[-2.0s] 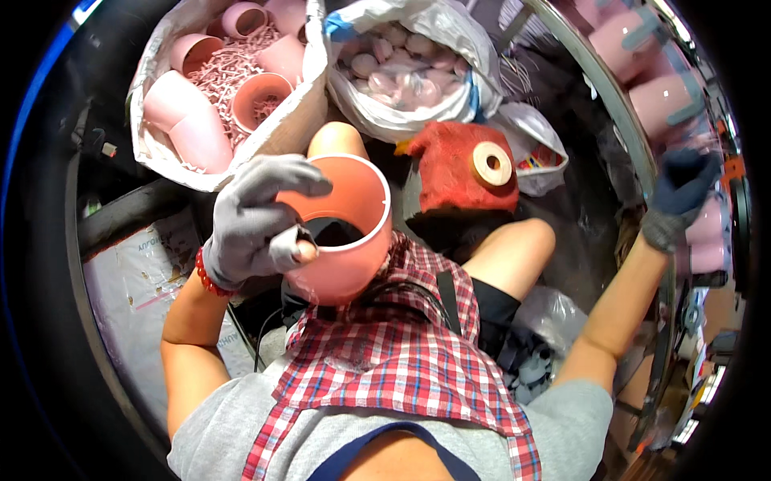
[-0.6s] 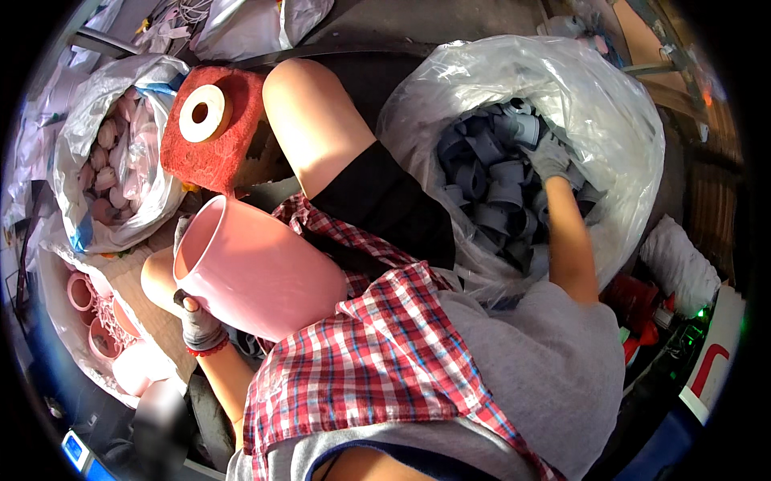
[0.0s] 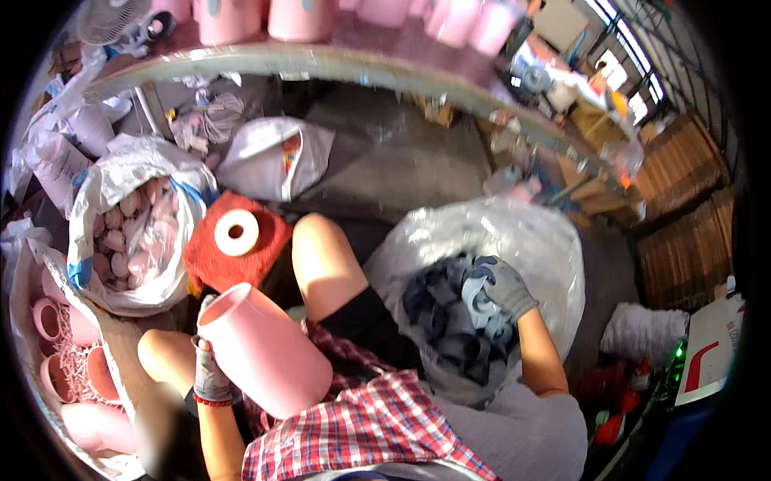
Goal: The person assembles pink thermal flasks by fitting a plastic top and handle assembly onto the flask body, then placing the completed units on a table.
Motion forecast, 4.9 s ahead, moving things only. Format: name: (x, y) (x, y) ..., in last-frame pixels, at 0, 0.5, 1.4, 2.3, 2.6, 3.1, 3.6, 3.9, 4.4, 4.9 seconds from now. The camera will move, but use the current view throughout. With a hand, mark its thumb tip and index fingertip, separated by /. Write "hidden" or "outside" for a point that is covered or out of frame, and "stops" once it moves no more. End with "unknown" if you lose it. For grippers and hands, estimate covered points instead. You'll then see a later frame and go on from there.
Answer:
pink flask body: (265, 351) (282, 383) (282, 389) (285, 395) (300, 388) (290, 392) (248, 395) (189, 324) (218, 267) (208, 276)
gray flask top with handle: (482, 295) (244, 327) (236, 351) (239, 350) (249, 346) (255, 339) (198, 345) (138, 286) (196, 217) (176, 236)
cream ring-shaped block: (236, 232) (236, 232) (236, 232) (236, 232) (236, 232) (236, 232) (229, 234) (241, 226) (173, 102) (195, 163)
left hand: (201, 343)/(217, 300) (238, 405)/(234, 309) (259, 412)/(228, 324) (263, 421)/(239, 327) (273, 411)/(249, 329) (280, 414)/(240, 320) (210, 372)/(186, 309) (170, 312)/(104, 275) (221, 257)/(158, 207) (206, 278)/(150, 243)
right hand: (482, 283)/(475, 265) (212, 323)/(178, 286) (233, 338)/(215, 312) (286, 374)/(246, 330) (292, 366)/(257, 328) (296, 363)/(265, 325) (214, 241)/(207, 211) (240, 251)/(224, 212) (145, 166)/(105, 122) (189, 185)/(185, 144)

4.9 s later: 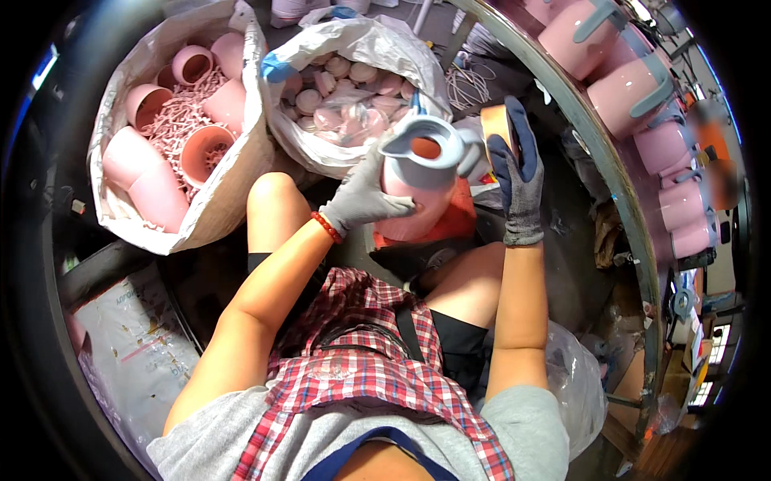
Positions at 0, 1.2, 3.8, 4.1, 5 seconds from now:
pink flask body: (416, 204) (476, 125) (428, 209) (419, 291) (627, 113)
gray flask top with handle: (425, 153) (459, 62) (392, 258) (435, 345) (684, 94)
cream ring-shaped block: (496, 130) (444, 189) stops
pink flask lid: hidden hidden (354, 242) (390, 393) hidden
left hand: (413, 205)/(395, 130) (328, 85)/(306, 98) (366, 244)/(391, 168) (405, 402)/(469, 378) (96, 194)/(99, 190)
right hand: (486, 141)/(505, 111) (507, 147)/(500, 141) (459, 190)/(463, 154) (398, 243)/(386, 221) (674, 134)/(681, 122)

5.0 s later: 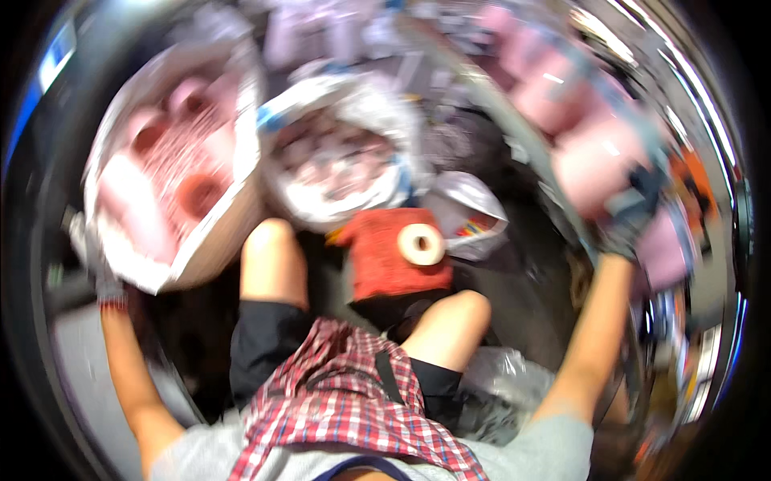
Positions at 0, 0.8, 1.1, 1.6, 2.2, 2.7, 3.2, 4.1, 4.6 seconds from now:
pink flask body: (594, 165) (605, 157) stops
gray flask top with handle: (647, 141) (638, 122) (640, 123) (643, 124) stops
pink flask body: hidden (102, 307) (74, 284) (227, 193) (265, 352) (318, 365) (310, 334) (358, 350) (371, 354)
thin pink plastic sprue: hidden hidden (76, 262) (296, 230) (539, 242) hidden hidden hidden hidden
gray flask top with handle: hidden hidden hidden hidden hidden hidden hidden (504, 417) (497, 464)
left hand: (94, 216)/(97, 213) (90, 310)/(90, 319) (43, 330)/(51, 314) (156, 226)/(158, 198) (267, 366)/(255, 346) (306, 327)/(331, 304) (299, 263)/(333, 259) (351, 322)/(365, 277) (351, 328)/(377, 277)
right hand: (639, 177)/(647, 164) (598, 173)/(595, 167) (415, 231)/(418, 220) (320, 301)/(340, 277) (531, 249)/(528, 262) (405, 260)/(399, 228) (508, 432)/(514, 431) (480, 420)/(486, 420) (499, 463)/(516, 451)

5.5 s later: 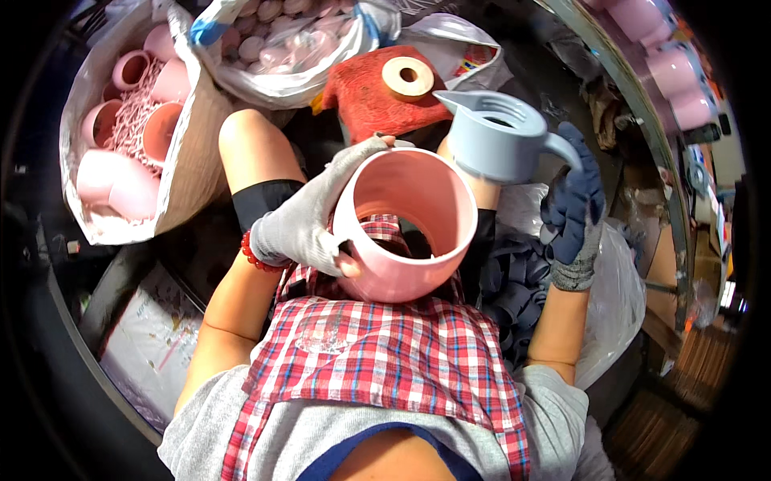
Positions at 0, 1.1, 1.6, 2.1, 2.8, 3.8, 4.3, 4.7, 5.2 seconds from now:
cream ring-shaped block: (407, 77) (407, 77) (407, 77) (407, 77) (425, 73) outside (418, 86) stops
pink flask body: (401, 228) (394, 247) (395, 249) (413, 248) (367, 76) (341, 92) (359, 8) (459, 13) (443, 10)
gray flask top with handle: (498, 136) (426, 171) (404, 170) (415, 176) (346, 13) (335, 26) outside outside outside
left hand: (354, 282)/(379, 142) (347, 246)/(376, 159) (358, 204)/(384, 105) (407, 212)/(402, 119) (366, 52)/outside (347, 77)/(297, 21) outside (263, 61)/(259, 32) (244, 68)/(242, 46)
right hand: (575, 178)/(567, 136) (516, 175)/(485, 144) (478, 174)/(466, 153) (489, 191)/(470, 162) (411, 87)/(426, 54) outside outside (499, 19)/(477, 10) (489, 20)/(475, 16)

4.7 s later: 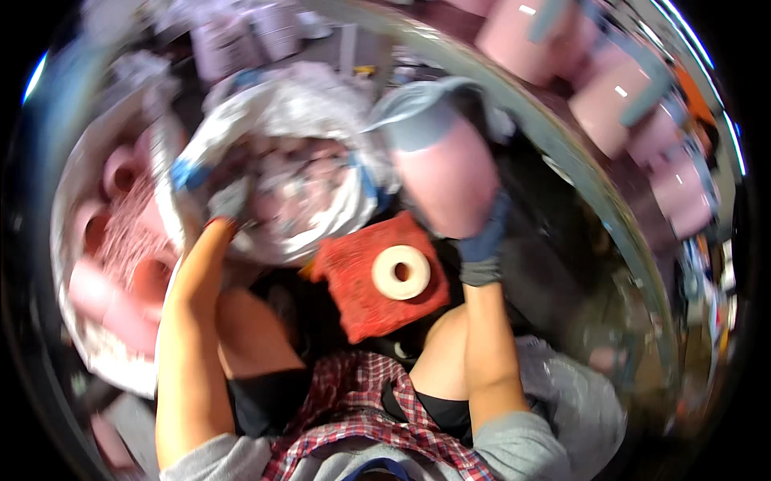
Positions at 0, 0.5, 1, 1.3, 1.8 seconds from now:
pink flask body: (446, 178) (429, 183) (446, 223) (464, 285) (461, 382)
gray flask top with handle: (416, 114) (367, 138) (349, 188) (356, 261) (304, 348)
pink flask lid: hidden hidden (259, 189) (289, 300) (273, 332)
left hand: (253, 203)/(249, 170) (235, 203)/(233, 176) (226, 208)/(235, 171) (267, 286)/(273, 227) (284, 342)/(289, 277)
right hand: (486, 186)/(465, 171) (476, 192)/(461, 182) (500, 237)/(491, 218) (535, 310)/(537, 272) (478, 432)/(517, 407)

